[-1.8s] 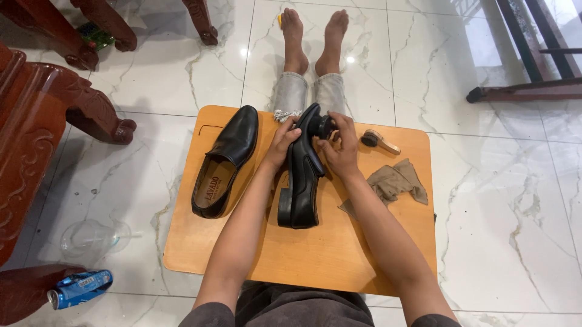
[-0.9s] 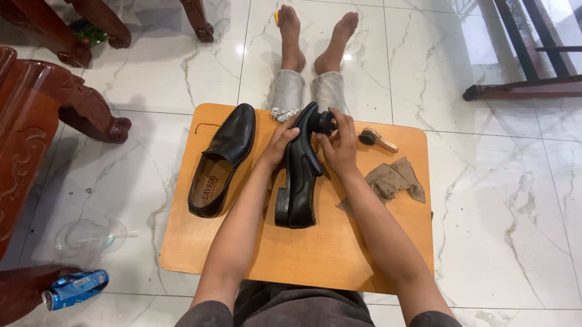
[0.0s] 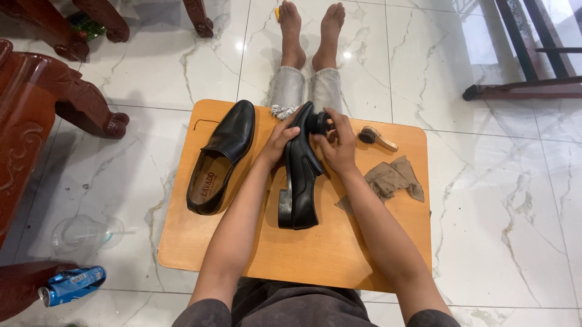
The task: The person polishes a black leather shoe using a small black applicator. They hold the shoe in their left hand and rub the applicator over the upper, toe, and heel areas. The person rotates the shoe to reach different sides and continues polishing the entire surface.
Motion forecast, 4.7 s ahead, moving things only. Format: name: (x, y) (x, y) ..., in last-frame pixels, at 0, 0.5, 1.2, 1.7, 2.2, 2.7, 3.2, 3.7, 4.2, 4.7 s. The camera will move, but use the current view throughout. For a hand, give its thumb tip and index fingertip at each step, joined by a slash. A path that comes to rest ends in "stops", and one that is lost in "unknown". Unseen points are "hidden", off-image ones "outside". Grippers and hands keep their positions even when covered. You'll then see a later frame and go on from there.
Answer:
small round black polish applicator: (318, 124) (310, 132) (310, 143) (310, 142) (311, 142) (311, 139) (310, 141) (311, 147) (312, 133) (317, 133)
left hand: (298, 127)/(305, 105) (287, 121)/(296, 106) (284, 120)/(294, 101) (283, 119)/(293, 101) (285, 118)/(293, 101) (283, 117)/(293, 102) (279, 115)/(293, 109) (279, 117)/(293, 103) (288, 122)/(299, 109) (294, 126)/(305, 115)
right hand: (313, 134)/(327, 106) (320, 139)/(313, 115) (322, 147)/(312, 125) (323, 149)/(313, 126) (326, 145)/(314, 128) (325, 134)/(312, 124) (322, 136)/(316, 125) (322, 140)/(312, 131) (327, 128)/(317, 130) (326, 133)/(323, 131)

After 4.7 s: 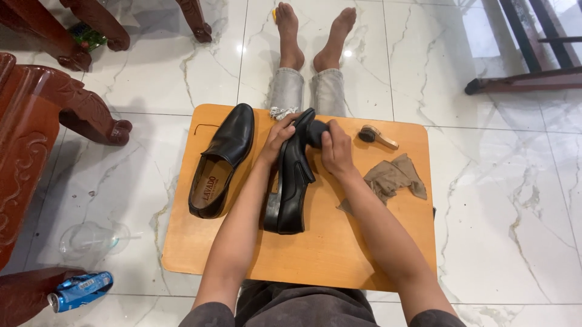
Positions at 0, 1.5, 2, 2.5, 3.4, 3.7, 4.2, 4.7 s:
small round black polish applicator: (316, 134) (317, 134) (320, 132) (312, 144) (316, 136) (314, 141) (312, 151) (307, 153)
right hand: (325, 134)/(322, 132) (323, 133)/(323, 133) (331, 132)/(328, 133) (319, 142)/(318, 143) (324, 134)/(323, 140) (323, 138)/(322, 145) (318, 149)/(317, 151) (314, 150)/(311, 152)

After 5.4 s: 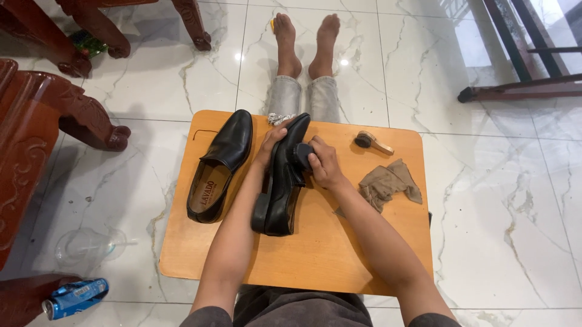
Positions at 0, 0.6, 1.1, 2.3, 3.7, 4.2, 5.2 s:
small round black polish applicator: (302, 155) (301, 152) (305, 143) (306, 149) (309, 144) (307, 145) (301, 161)
right hand: (310, 150)/(307, 157) (314, 151)/(307, 155) (311, 144)/(313, 148) (312, 148)/(313, 151) (308, 151)/(316, 144) (309, 149)/(314, 145) (310, 174)/(311, 156)

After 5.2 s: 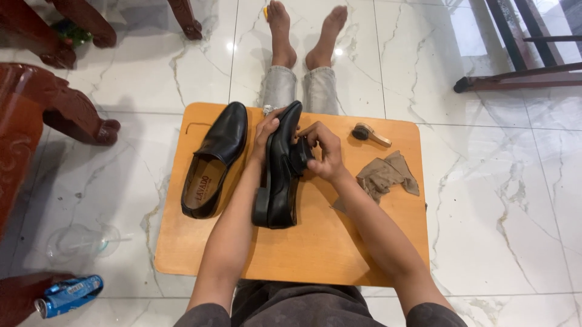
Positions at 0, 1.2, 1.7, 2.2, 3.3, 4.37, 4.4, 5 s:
small round black polish applicator: (300, 154) (302, 146) (301, 145) (297, 145) (302, 139) (315, 124) (316, 122) (306, 144)
left hand: (277, 120)/(291, 109) (280, 120)/(292, 110) (279, 121)/(291, 110) (276, 119)/(291, 108) (277, 122)/(290, 111) (286, 125)/(294, 119) (288, 126)/(296, 119) (292, 127)/(300, 123)
right hand: (309, 168)/(310, 149) (310, 148)/(307, 135) (311, 142)/(302, 127) (302, 154)/(308, 147) (296, 157)/(311, 148) (305, 137)/(322, 114) (310, 131)/(326, 112) (289, 178)/(284, 144)

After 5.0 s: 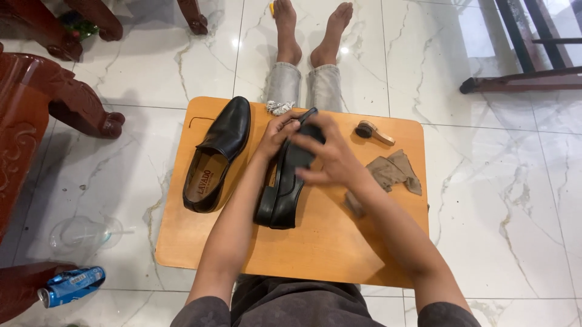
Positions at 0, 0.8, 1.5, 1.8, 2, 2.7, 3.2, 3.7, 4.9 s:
black leather loafer: (286, 172) (297, 168) (296, 171) (294, 172) (297, 172) (291, 175) stops
small round black polish applicator: (311, 138) (305, 181) (317, 170) (319, 171) (333, 151) (327, 152) (314, 174) (326, 147) (320, 156)
left hand: (297, 121)/(306, 117) (312, 133)/(313, 114) (314, 140)/(313, 117) (314, 140)/(315, 116) (313, 139)/(314, 116) (303, 140)/(310, 119) (302, 139)/(310, 116) (302, 139)/(310, 118) (299, 142)/(313, 116)
right hand: (293, 172)/(289, 138) (300, 211)/(289, 171) (303, 186)/(313, 148) (305, 191)/(314, 150) (323, 164)/(339, 132) (325, 163)/(330, 133) (315, 193)/(312, 151) (323, 162)/(337, 138) (316, 172)/(322, 139)

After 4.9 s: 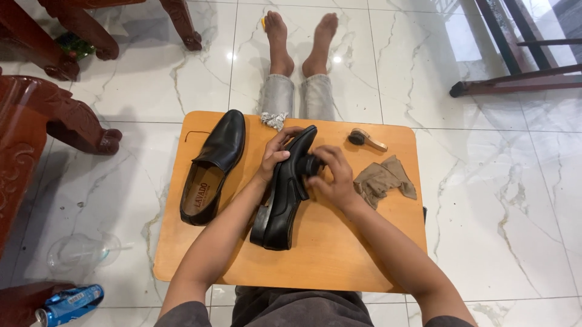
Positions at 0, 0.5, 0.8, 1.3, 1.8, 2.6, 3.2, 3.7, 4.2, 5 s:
small round black polish applicator: (310, 166) (305, 161) (311, 152) (303, 164) (315, 152) (310, 159) (309, 162) (317, 152) (314, 147) (313, 154)
right hand: (307, 182)/(312, 150) (305, 173)/(316, 157) (310, 166)/(320, 154) (300, 181)/(315, 153) (311, 163)/(325, 141) (304, 173)/(319, 144) (302, 176)/(317, 148) (308, 164)/(324, 141) (310, 157)/(324, 132) (308, 167)/(322, 141)

